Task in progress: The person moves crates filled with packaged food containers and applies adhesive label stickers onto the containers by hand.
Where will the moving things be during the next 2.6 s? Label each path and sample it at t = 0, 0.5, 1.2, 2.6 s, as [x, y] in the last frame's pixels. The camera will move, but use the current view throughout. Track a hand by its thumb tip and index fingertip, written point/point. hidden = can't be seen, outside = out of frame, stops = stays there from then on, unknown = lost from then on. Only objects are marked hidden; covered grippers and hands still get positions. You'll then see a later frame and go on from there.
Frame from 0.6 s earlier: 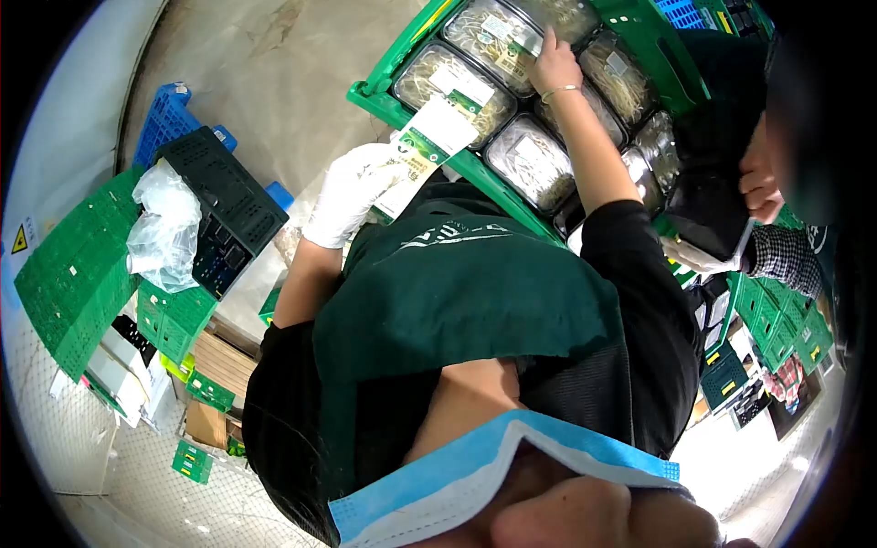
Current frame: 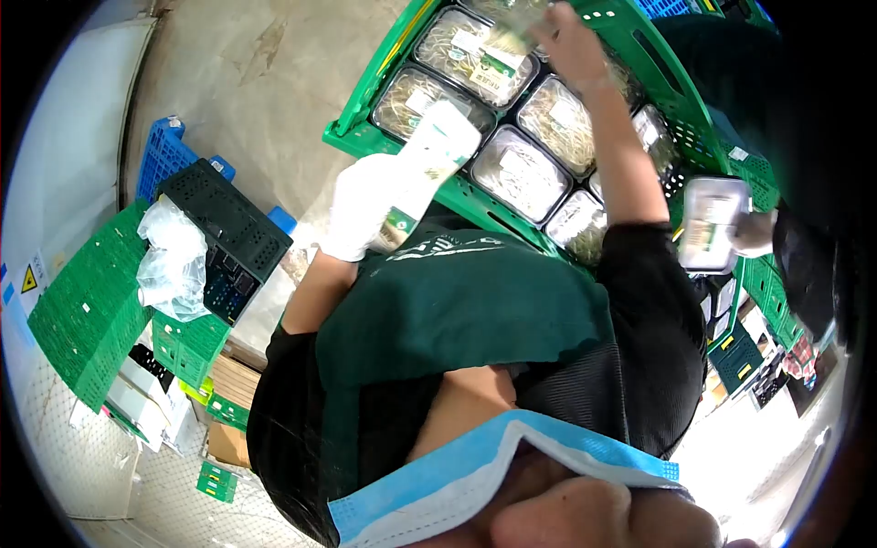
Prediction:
strip of white and green label stickers: [423, 171] [433, 182] [516, 220] [512, 279]
left hand: [403, 182]/[406, 171] [415, 190]/[412, 172] [511, 225]/[508, 210] [509, 277]/[517, 262]
right hand: [528, 30]/[537, 21] [487, 84]/[507, 51] [611, 83]/[624, 68] [521, 276]/[522, 262]

